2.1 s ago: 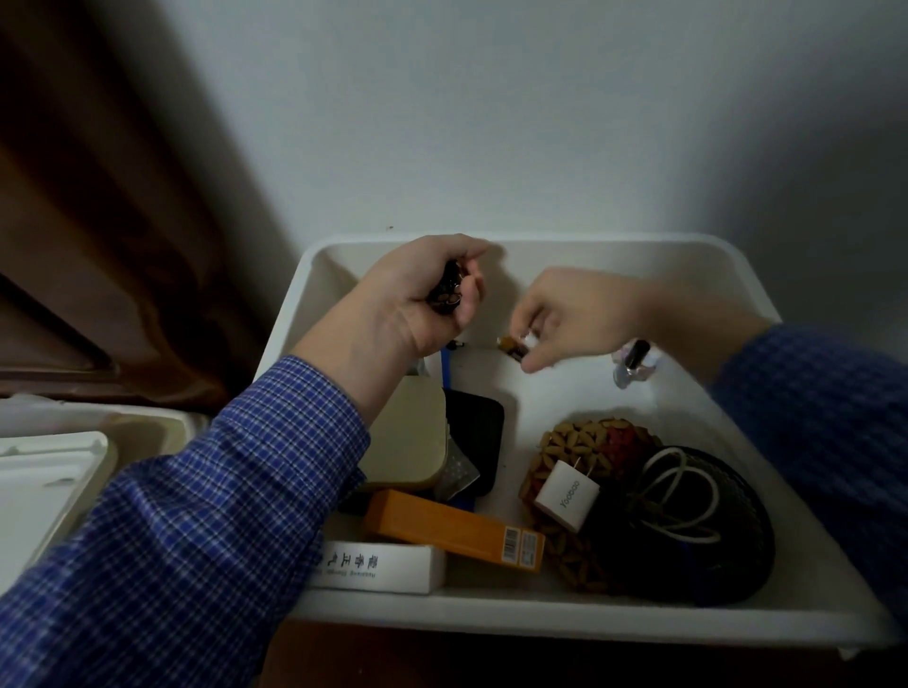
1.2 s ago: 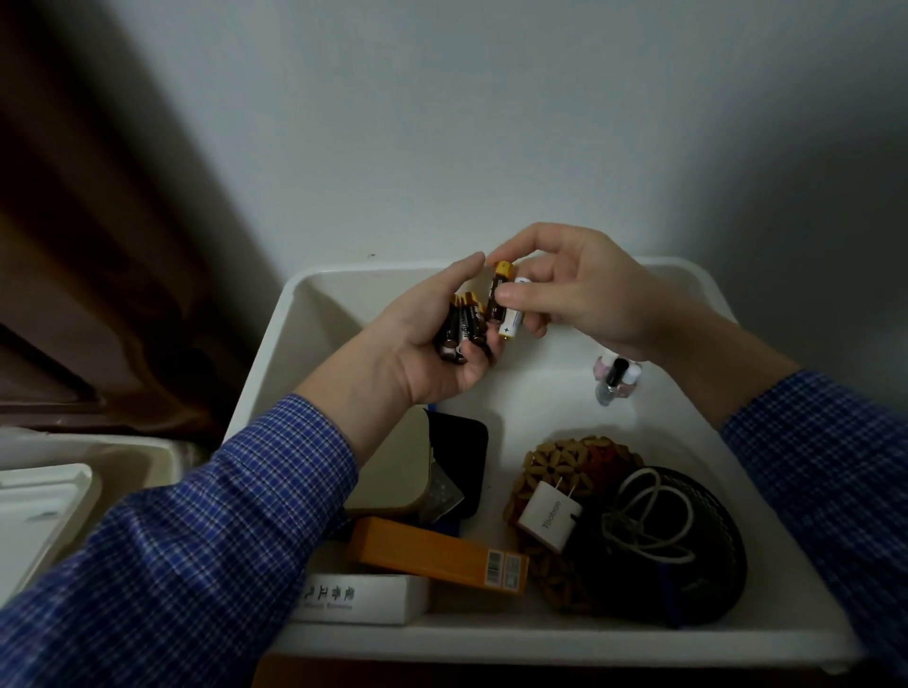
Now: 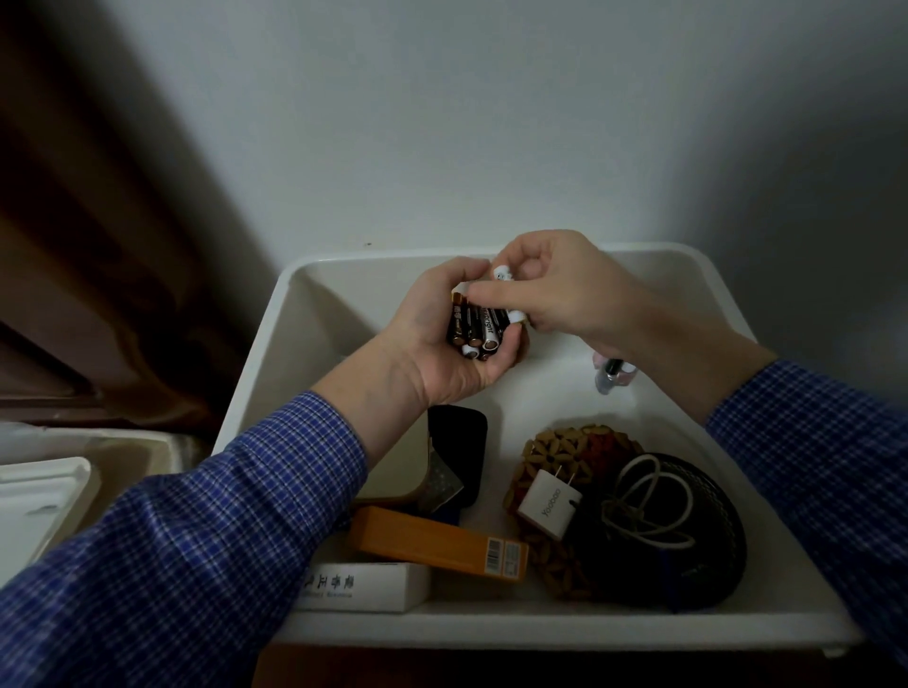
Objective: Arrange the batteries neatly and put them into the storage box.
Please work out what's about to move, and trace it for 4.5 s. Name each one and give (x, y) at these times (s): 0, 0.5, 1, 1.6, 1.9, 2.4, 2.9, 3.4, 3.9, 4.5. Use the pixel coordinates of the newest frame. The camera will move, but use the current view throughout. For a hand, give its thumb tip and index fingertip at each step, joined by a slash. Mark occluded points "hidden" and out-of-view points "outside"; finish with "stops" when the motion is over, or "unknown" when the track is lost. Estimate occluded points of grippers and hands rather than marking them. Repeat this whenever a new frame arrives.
bunch of batteries: (477, 325) (477, 322) (480, 325) (477, 318) (481, 321) (504, 326) (506, 336) (495, 319) (502, 315) (504, 315)
white battery: (509, 292) (497, 288) (491, 315) (487, 294) (489, 311) (515, 310) (520, 336) (518, 315) (521, 312) (518, 321)
left hand: (504, 271)/(527, 295) (490, 243)/(525, 291) (504, 261)/(531, 295) (500, 257)/(528, 295) (504, 235)/(534, 295) (536, 355)/(545, 336) (524, 373)/(534, 345) (533, 358)/(531, 334) (531, 359)/(532, 331) (508, 365)/(508, 343)
right hand: (469, 289)/(488, 284) (472, 269)/(495, 265) (470, 290)/(487, 287) (482, 254)/(498, 297) (483, 275)/(486, 281) (477, 278)/(489, 315) (484, 318)/(483, 327) (494, 307)/(487, 318) (495, 293)/(494, 312) (487, 304)/(489, 314)

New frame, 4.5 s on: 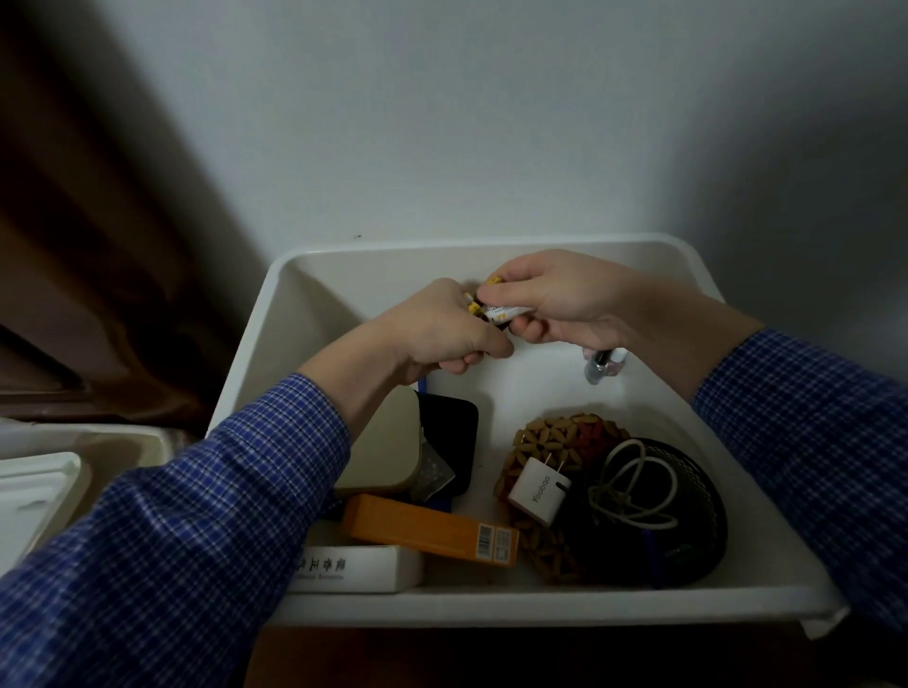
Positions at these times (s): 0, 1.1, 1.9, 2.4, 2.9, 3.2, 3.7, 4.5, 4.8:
bunch of batteries: (492, 306) (485, 340) (513, 361) stops
white battery: (506, 312) hidden (530, 388) (519, 391) (530, 392) (525, 394) (533, 391) (545, 390) (539, 373)
left hand: (496, 356)/(497, 334) (461, 362)/(457, 342) (488, 377)/(480, 385) (495, 388)/(499, 383) (501, 381)/(511, 373) (501, 378)/(503, 377) (502, 379)/(513, 376) (514, 379)/(513, 369) (507, 381)/(504, 377)
right hand: (476, 296)/(478, 306) (508, 369)/(515, 365) (508, 369)/(519, 364) (504, 368)/(501, 359) (511, 374)/(525, 361) (502, 381)/(524, 364) (517, 371)/(512, 346) (540, 365)/(531, 332) (551, 347)/(532, 326)

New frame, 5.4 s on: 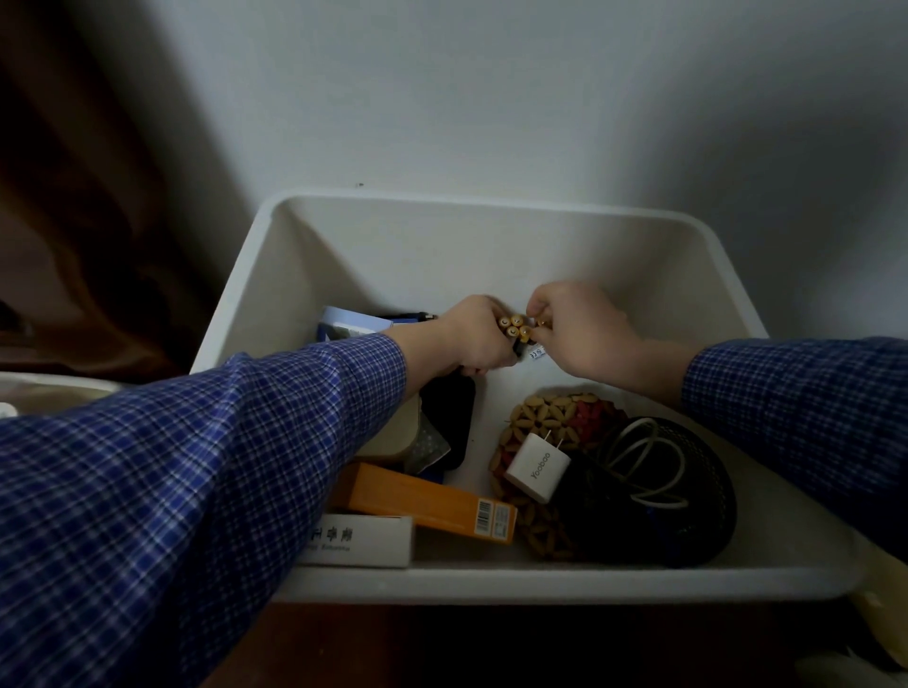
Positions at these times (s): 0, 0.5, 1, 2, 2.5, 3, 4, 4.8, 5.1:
bunch of batteries: (518, 332) (519, 332) (520, 330) (528, 331) (529, 320) (531, 319) (530, 318) (553, 332) (553, 332)
left hand: (506, 359)/(504, 351) (507, 359)/(505, 353) (514, 356)/(511, 345) (510, 347)/(498, 347) (523, 338)/(509, 317) (510, 336)/(511, 319) (514, 337)/(516, 318) (474, 331)/(467, 339) (501, 258)/(500, 275)
right hand: (539, 325)/(531, 314) (533, 329)/(533, 320) (537, 334)/(530, 330) (533, 362)/(550, 358) (531, 355)/(537, 338) (532, 343)/(541, 336) (530, 343)/(534, 333) (535, 335)/(533, 340) (490, 297)/(501, 284)

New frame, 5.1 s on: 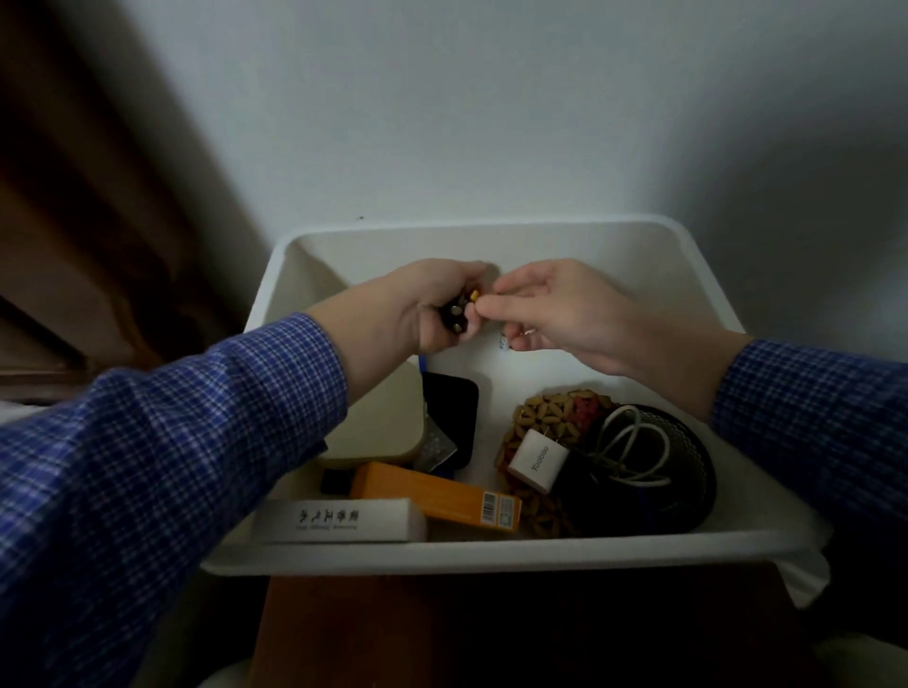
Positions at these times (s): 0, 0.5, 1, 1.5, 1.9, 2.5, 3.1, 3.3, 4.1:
left hand: (488, 271)/(487, 287) (472, 296)/(508, 309) (497, 304)/(523, 321) (491, 313)/(522, 327) (481, 320)/(514, 346) (490, 323)/(506, 350) (506, 355)/(515, 364) (499, 338)/(515, 351) (509, 288)/(525, 274)
right hand: (477, 308)/(490, 295) (481, 324)/(482, 303) (487, 327)/(488, 311) (487, 343)/(485, 323) (462, 346)/(474, 348) (492, 361)/(506, 354) (536, 377)/(536, 366) (534, 409)/(528, 385) (544, 310)/(543, 283)

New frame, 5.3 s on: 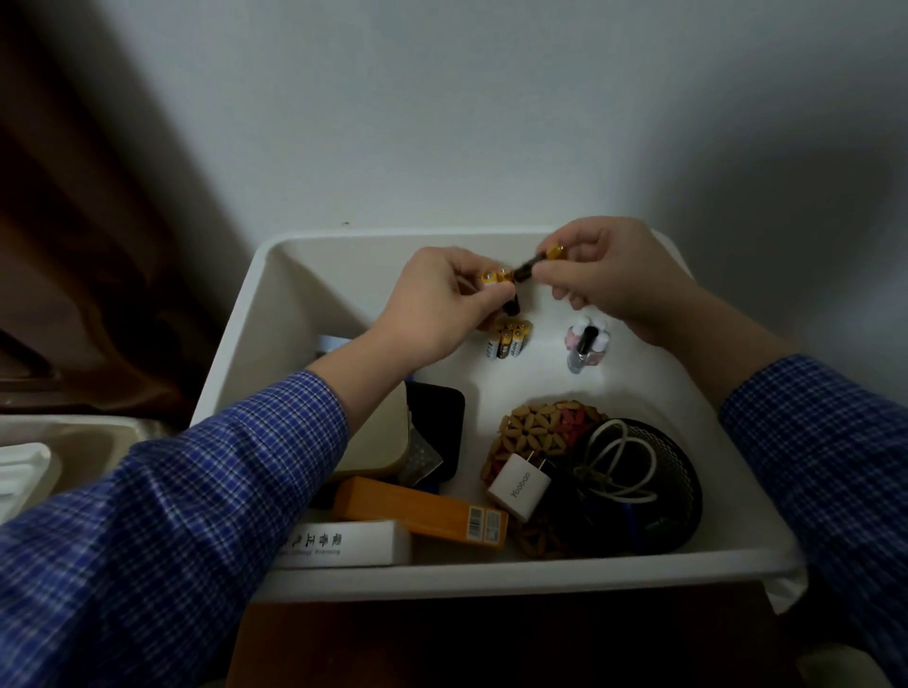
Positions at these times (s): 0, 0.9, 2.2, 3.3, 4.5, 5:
left hand: (503, 288)/(507, 287) (503, 371)/(492, 368) (496, 361)/(495, 359) (500, 365)/(500, 356) (498, 362)/(506, 360) (463, 340)/(459, 350)
right hand: (536, 271)/(538, 262) (517, 380)/(522, 365) (514, 373)/(517, 353) (519, 378)/(524, 359) (526, 378)/(530, 360) (521, 362)/(535, 377)

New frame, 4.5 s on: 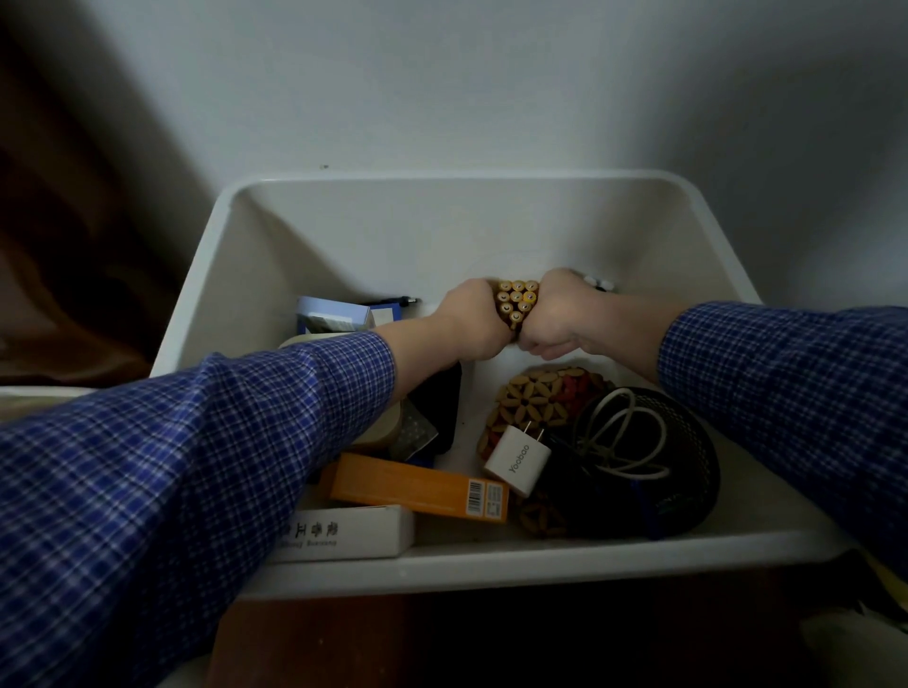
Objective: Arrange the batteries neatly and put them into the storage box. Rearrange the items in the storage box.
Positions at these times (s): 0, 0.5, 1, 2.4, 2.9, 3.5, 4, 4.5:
black mesh pen holder: (637, 464) (637, 464) (637, 464) (644, 427) (465, 257) (436, 291) (433, 310) (432, 311)
left hand: (497, 326)/(505, 324) (460, 301)/(455, 312) (344, 413)/(374, 351) (433, 431)/(454, 359) (434, 447)/(459, 376) (411, 434)/(421, 408) (409, 427)/(416, 402) (377, 390)/(372, 349)
right hand: (527, 343)/(532, 324) (524, 326)/(538, 342) (390, 371)/(407, 360) (636, 349)/(616, 364) (505, 233)/(503, 232) (449, 264)/(468, 264) (471, 294)/(477, 284) (491, 397)/(489, 372)

